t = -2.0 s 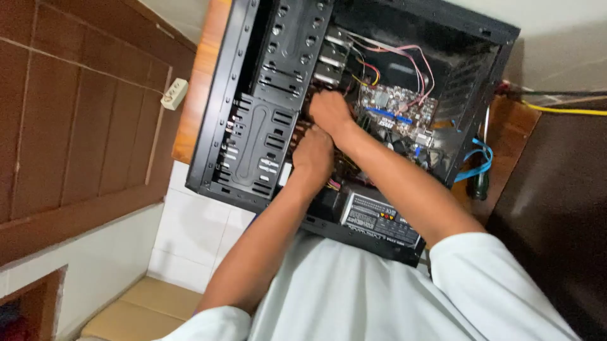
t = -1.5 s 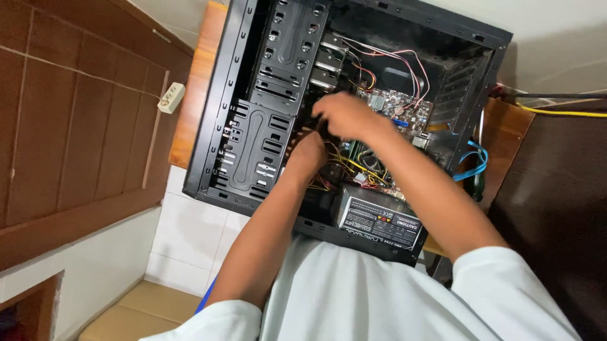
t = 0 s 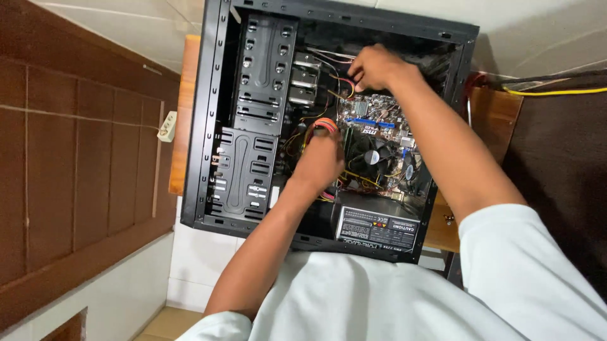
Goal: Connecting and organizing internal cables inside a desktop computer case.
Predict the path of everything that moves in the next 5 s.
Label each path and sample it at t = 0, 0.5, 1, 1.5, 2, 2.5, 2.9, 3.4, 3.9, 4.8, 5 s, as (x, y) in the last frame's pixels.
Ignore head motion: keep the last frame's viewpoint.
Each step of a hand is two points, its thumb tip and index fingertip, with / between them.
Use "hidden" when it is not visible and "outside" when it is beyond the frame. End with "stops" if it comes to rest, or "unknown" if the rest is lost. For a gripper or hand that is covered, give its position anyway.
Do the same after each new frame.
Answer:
red, yellow and black drive power cable: (347, 86) (335, 87) stops
left hand: (333, 154)/(340, 147) (329, 154)/(336, 149) (337, 153)/(341, 145) (344, 142)/(338, 132) (346, 136)/(345, 117) (345, 137)/(337, 134) (347, 147)/(345, 133) (346, 186)/(349, 167) (336, 174)/(332, 159) (318, 161)/(316, 136) (319, 162)/(314, 141)
right hand: (359, 93)/(350, 75) (341, 98)/(338, 89) (340, 91)/(340, 86) (339, 91)/(335, 84) (338, 89)/(333, 88) (341, 94)/(337, 85) (352, 87)/(338, 81) (370, 121)/(345, 122) (359, 127)/(346, 125) (363, 101)/(348, 103) (358, 75)/(352, 72)

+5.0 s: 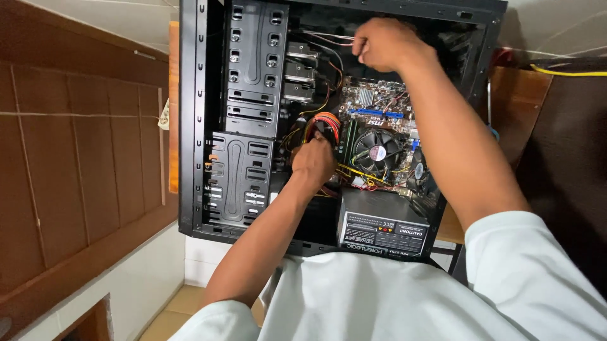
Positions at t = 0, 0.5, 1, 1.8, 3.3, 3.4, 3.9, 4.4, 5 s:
left hand: (322, 156)/(315, 133) (329, 157)/(316, 130) (335, 158)/(318, 126) (335, 159)/(319, 129) (343, 121)/(351, 130) (352, 117)/(349, 131) (283, 100)/(291, 66) (279, 92)/(254, 64) (271, 94)/(266, 77)
right hand: (363, 59)/(356, 55) (340, 102)/(347, 79) (336, 97)/(341, 74) (348, 74)/(339, 75) (346, 74)/(342, 70) (347, 74)/(341, 71) (333, 88)/(331, 77) (335, 77)/(330, 85) (456, 109)/(459, 109)

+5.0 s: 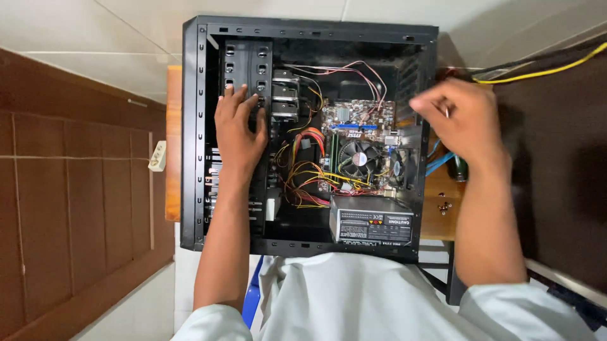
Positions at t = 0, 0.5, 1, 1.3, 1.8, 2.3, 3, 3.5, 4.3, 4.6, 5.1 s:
red SATA cable: (446, 72) (446, 72) (446, 72) (446, 72) (446, 72) (446, 72) (441, 86) (541, 34) outside outside (495, 91)
left hand: (261, 110)/(257, 97) (210, 122)/(189, 115) (210, 124)/(189, 117) (211, 124)/(188, 120) (207, 125)/(186, 122) (209, 124)/(189, 123) (212, 128)/(189, 127) (210, 124)/(191, 124) (209, 127)/(181, 119) (204, 141)/(190, 131) (365, 242)/(359, 187)
right hand: (413, 103)/(416, 103) (449, 188)/(452, 183) (448, 150)/(452, 138) (386, 102)/(382, 97) (374, 88)/(377, 84) (373, 86)/(376, 80) (440, 103)/(439, 106) (531, 74)/(533, 70) outside (577, 143)/(601, 136) (485, 186)/(493, 173)

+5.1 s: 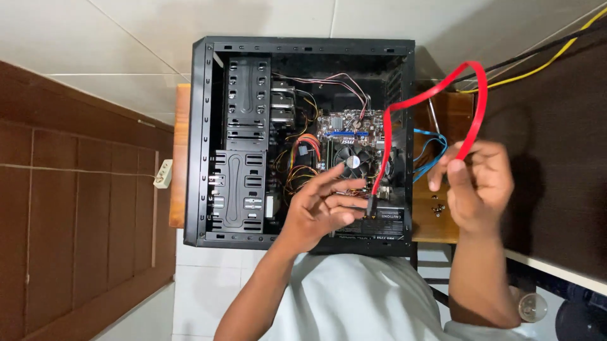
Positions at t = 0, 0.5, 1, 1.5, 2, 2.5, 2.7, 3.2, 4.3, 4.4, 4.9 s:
red SATA cable: (451, 77) (439, 98) (417, 97) (426, 146) (450, 184) (456, 194) (460, 200) (390, 136) (322, 147) (322, 150) (324, 152)
left hand: (350, 218)/(343, 168) (350, 202)/(344, 177) (344, 206)/(332, 181) (352, 206)/(350, 205) (332, 188)/(326, 175) (341, 193)/(339, 179) (349, 198)/(345, 181) (316, 179)/(318, 173) (225, 183)/(175, 174) (232, 181)/(181, 171) (228, 179)/(185, 171)
right hand: (454, 163)/(462, 153) (435, 174)/(439, 160) (405, 179)/(409, 166) (385, 196)/(391, 181) (398, 174)/(405, 169) (387, 171)/(397, 170) (381, 172)/(394, 171) (363, 201)/(362, 186) (293, 191)/(296, 189) (298, 194)/(300, 191) (299, 194)/(300, 191)

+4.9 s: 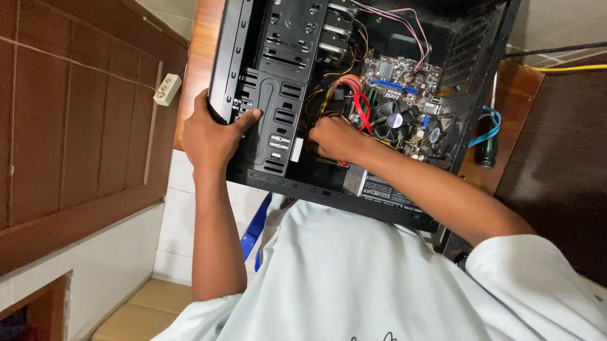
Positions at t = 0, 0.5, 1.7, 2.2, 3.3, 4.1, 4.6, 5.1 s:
red SATA cable: (361, 105) (364, 114) (385, 54) (401, 57) (376, 78) (388, 106) (379, 46) (380, 51)
left hand: (258, 112)/(207, 91) (258, 111)/(208, 93) (398, 176)/(404, 148) (375, 137)/(399, 134) (395, 138)/(386, 116) (370, 113)/(378, 100) (363, 52)/(375, 30) (358, 50)/(375, 29)
right hand: (322, 146)/(323, 144) (323, 149)/(327, 148) (401, 72)/(401, 67) (417, 72)/(419, 67) (422, 126)/(415, 130) (444, 127)/(439, 113) (406, 59)/(409, 57) (403, 59)/(385, 52)

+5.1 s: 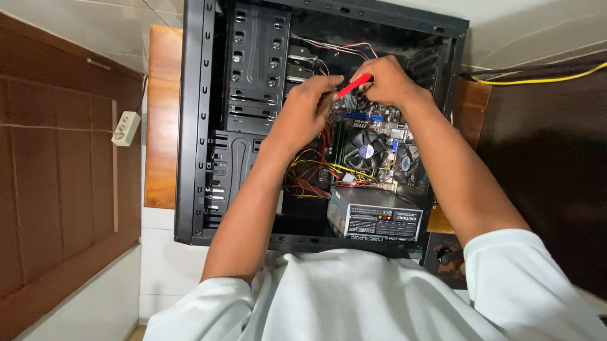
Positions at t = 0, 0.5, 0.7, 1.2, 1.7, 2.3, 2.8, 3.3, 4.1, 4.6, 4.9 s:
red SATA cable: (348, 88) (346, 94) (347, 95) (347, 97) (351, 100) (360, 101) (349, 102) (378, 91) stops
bunch of thin pink and white wires: (358, 47) (358, 47) (358, 47) (358, 47) (358, 47) (365, 48) (385, 37) (394, 50) (397, 55) (392, 56) (387, 54)
left hand: (329, 98)/(342, 78) (331, 101)/(344, 81) (333, 102)/(344, 83) (331, 105)/(345, 80) (332, 110)/(346, 88) (345, 99)/(350, 88) (357, 104)/(369, 94) (384, 142)/(384, 123) (377, 140)/(386, 115) (378, 137)/(377, 107) (371, 135)/(371, 105)
right hand: (370, 90)/(351, 85) (369, 87)/(359, 82) (370, 89)/(358, 81) (367, 91)/(357, 81) (377, 96)/(360, 80) (373, 87)/(389, 77) (395, 85)/(401, 64) (403, 95)/(415, 69) (402, 93)/(418, 67) (396, 112)/(411, 72) (380, 120)/(401, 73)

